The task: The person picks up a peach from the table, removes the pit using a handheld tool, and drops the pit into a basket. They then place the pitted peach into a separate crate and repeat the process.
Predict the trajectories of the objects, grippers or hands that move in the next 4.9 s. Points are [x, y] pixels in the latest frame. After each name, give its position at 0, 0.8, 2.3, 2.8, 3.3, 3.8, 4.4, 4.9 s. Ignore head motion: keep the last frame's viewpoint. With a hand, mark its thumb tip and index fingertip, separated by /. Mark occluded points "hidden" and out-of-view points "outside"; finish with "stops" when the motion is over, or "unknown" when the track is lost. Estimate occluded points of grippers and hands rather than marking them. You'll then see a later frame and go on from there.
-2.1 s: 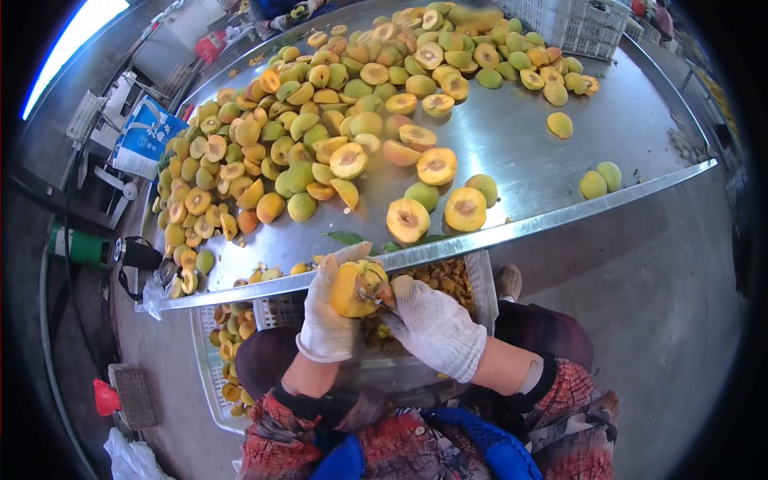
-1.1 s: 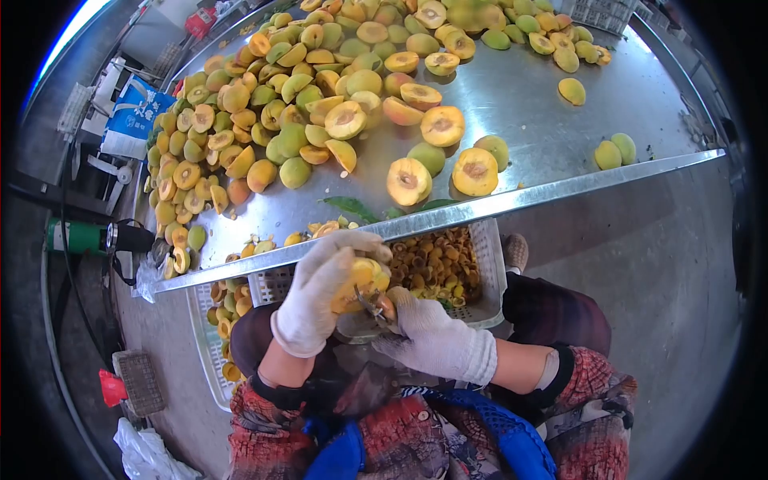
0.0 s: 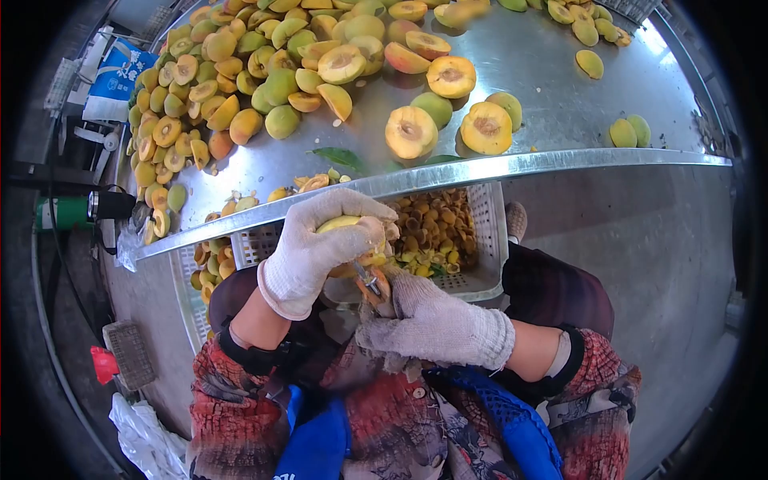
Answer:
metal pitting tool with wooden handle: [371, 283] [367, 283] [357, 250] [367, 256] [390, 262] [421, 192] [379, 226] [369, 243]
yellow peach half: [354, 241] [347, 242] [286, 221] [174, 262] hidden hidden hidden hidden
yellow peach half: [410, 133] [410, 133] [410, 133] [410, 133] [418, 135] [364, 153] [344, 215] [346, 234]
left hand: [375, 227]/[384, 218] [365, 229]/[374, 211] [206, 190]/[300, 168] [184, 252]/[177, 245] [419, 141]/[418, 98] [369, 139]/[370, 107] [302, 189]/[342, 156] [332, 220]/[345, 180]
right hand: [360, 334]/[366, 307] [359, 333]/[363, 310] [369, 283]/[375, 256] [394, 270]/[402, 255] [418, 275]/[420, 260] [403, 238]/[420, 190] [387, 271]/[382, 230] [377, 276]/[376, 245]

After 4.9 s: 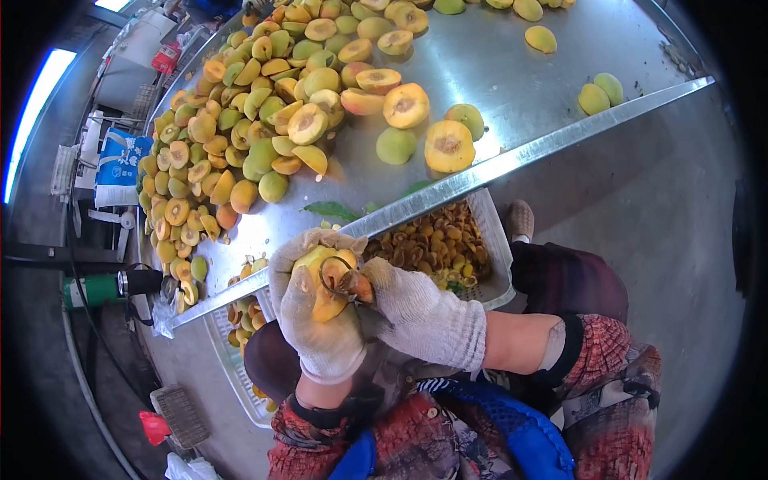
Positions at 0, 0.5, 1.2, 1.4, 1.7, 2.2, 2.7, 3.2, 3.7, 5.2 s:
metal pitting tool with wooden handle: [350, 284] [355, 303] [360, 313] [359, 315] [362, 315] [361, 316] [353, 328] [344, 328] [371, 284] hidden
yellow peach half: [324, 282] [328, 286] [332, 281] [331, 283] [337, 282] [337, 283] [330, 296] [312, 301] [305, 275] hidden
green-skinned peach half: [396, 145] [396, 145] [396, 145] [396, 145] [396, 145] [396, 145] [396, 145] [396, 145] [396, 145] [343, 149]
left hand: [298, 277]/[309, 240] [311, 283]/[328, 248] [346, 282]/[367, 266] [337, 282]/[363, 265] [346, 278]/[368, 265] [334, 274]/[361, 253] [350, 300]/[372, 282] [296, 286]/[338, 263] [282, 248]/[312, 232] [346, 151]/[344, 133]
right hand: [363, 311]/[358, 284] [360, 338]/[359, 305] [357, 357]/[365, 340] [357, 365]/[364, 354] [362, 355]/[371, 335] [358, 359]/[365, 345] [351, 379]/[363, 372] [347, 382]/[358, 374] [394, 284]/[397, 275] [413, 305]/[419, 296]

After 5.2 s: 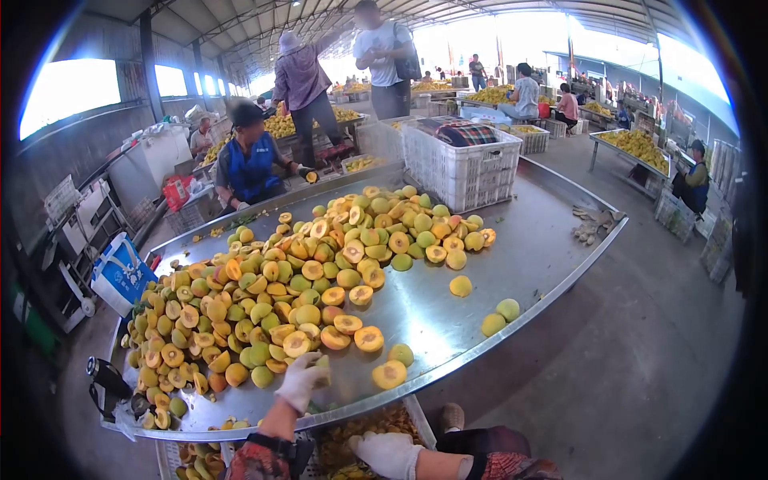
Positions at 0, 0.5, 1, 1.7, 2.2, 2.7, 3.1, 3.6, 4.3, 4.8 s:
metal pitting tool with wooden handle: hidden [340, 420] [329, 427] [322, 437] [320, 438] [316, 440] [316, 447] [323, 455] stops
green-skinned peach half: [320, 366] [300, 399] [314, 419] [314, 427] [309, 429] [307, 431] [307, 434] [317, 437] stops
left hand: [325, 369]/[323, 357] [269, 382]/[293, 379] [293, 411]/[307, 403] [294, 413]/[314, 410] [284, 412]/[306, 408] [285, 418]/[301, 413] [291, 422]/[304, 418] [309, 428]/[321, 428] [322, 429]/[329, 435] [318, 425]/[327, 430]
right hand: [360, 452]/[364, 450] [334, 436]/[337, 420] [337, 446]/[333, 430] [328, 449]/[326, 439] [325, 450]/[325, 438] [322, 455]/[321, 442] [321, 463]/[318, 448] [323, 473]/[328, 465] [319, 476]/[326, 475] [319, 474]/[322, 473]

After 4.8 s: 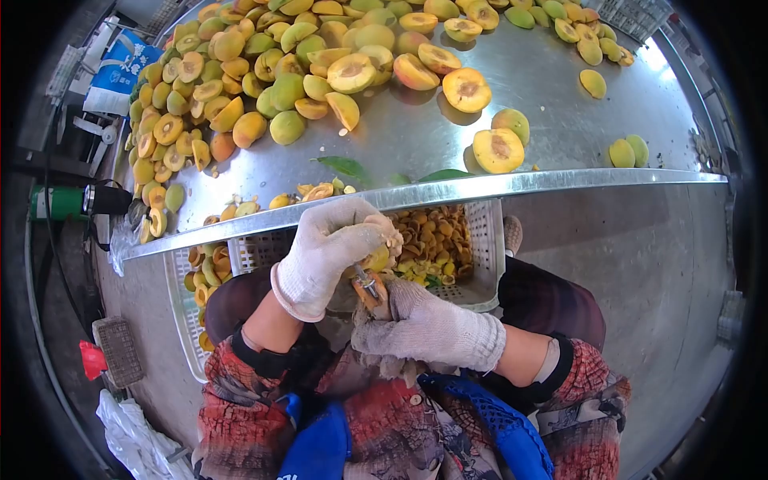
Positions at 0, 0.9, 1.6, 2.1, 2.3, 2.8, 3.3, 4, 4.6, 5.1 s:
metal pitting tool with wooden handle: [370, 288] [362, 298] [372, 293] [396, 258] [400, 266] [401, 259] [403, 252] [365, 248] [370, 277] [375, 281]
orange peach half with red blush: [467, 90] [467, 90] [467, 90] [467, 90] [467, 90] [479, 106] [345, 132] [332, 232] [348, 261] [357, 252]
left hand: [377, 229]/[387, 237] [375, 249]/[389, 252] [332, 196]/[387, 223] [184, 231]/[177, 219] [221, 193]/[205, 166] [483, 105]/[494, 87] [333, 99]/[346, 95] [268, 186]/[327, 192] [320, 209]/[365, 219] [338, 232]/[368, 209]
right hand: [359, 339]/[362, 327] [356, 344]/[355, 322] [369, 334]/[373, 314] [427, 263]/[431, 257] [425, 271]/[432, 261] [423, 294]/[431, 285] [411, 284]/[416, 260] [370, 280]/[375, 253] [370, 313]/[372, 282] [363, 323]/[378, 286]

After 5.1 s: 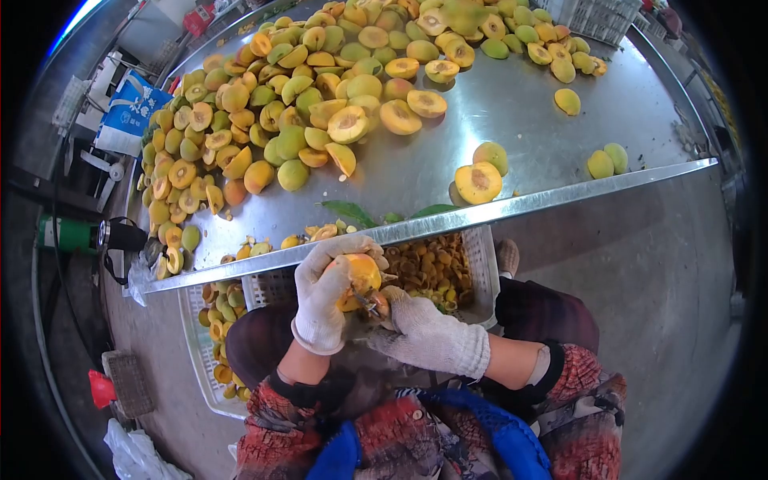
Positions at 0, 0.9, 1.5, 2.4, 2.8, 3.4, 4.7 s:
metal pitting tool with wooden handle: [376, 305] [368, 313] [371, 319] [393, 294] [397, 295] [364, 310] [339, 312]
orange peach half with red blush: [358, 280] [361, 280] [361, 281] [207, 299] [184, 369] hidden hidden
peach pit with yellow flesh: hidden hidden hidden [376, 297] [383, 295] [354, 310] [331, 312]
left hand: [340, 263]/[365, 245] [373, 268]/[390, 266] [365, 265]/[388, 259] [166, 289]/[197, 272] [173, 362]/[173, 357] [241, 319]/[237, 313] [222, 350]/[213, 348]
right hand: [367, 341]/[379, 309] [363, 357]/[369, 346] [369, 367]/[369, 360] [418, 295]/[418, 290] [412, 308]/[414, 296] [368, 328]/[370, 313] [343, 329]/[341, 312]

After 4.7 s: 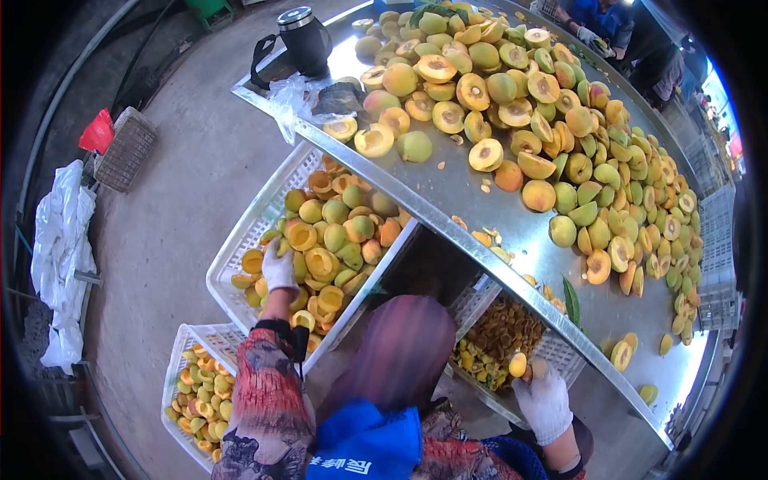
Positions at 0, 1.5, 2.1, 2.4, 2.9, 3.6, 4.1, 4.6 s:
metal pitting tool with wooden handle: [527, 372] [530, 365] [587, 381] [626, 378] [631, 375] [577, 376] [562, 384] [560, 393]
orange-yellow peach half: [598, 266] [598, 266] [595, 271] [591, 270] [604, 367] [584, 366] [582, 381] [578, 378]
left hand: [290, 251]/[279, 238] [441, 256]/[450, 228] [606, 268]/[614, 264] [600, 274]/[607, 266] [630, 369]/[626, 356] [614, 340]/[613, 352] [620, 362]/[607, 371] [611, 371]/[598, 375]
right hand: [517, 385]/[530, 373] [539, 378]/[547, 370] [583, 397]/[591, 385] [616, 391]/[623, 382] [624, 387]/[621, 369] [567, 399]/[578, 381] [550, 408]/[564, 389] [550, 412]/[559, 393]

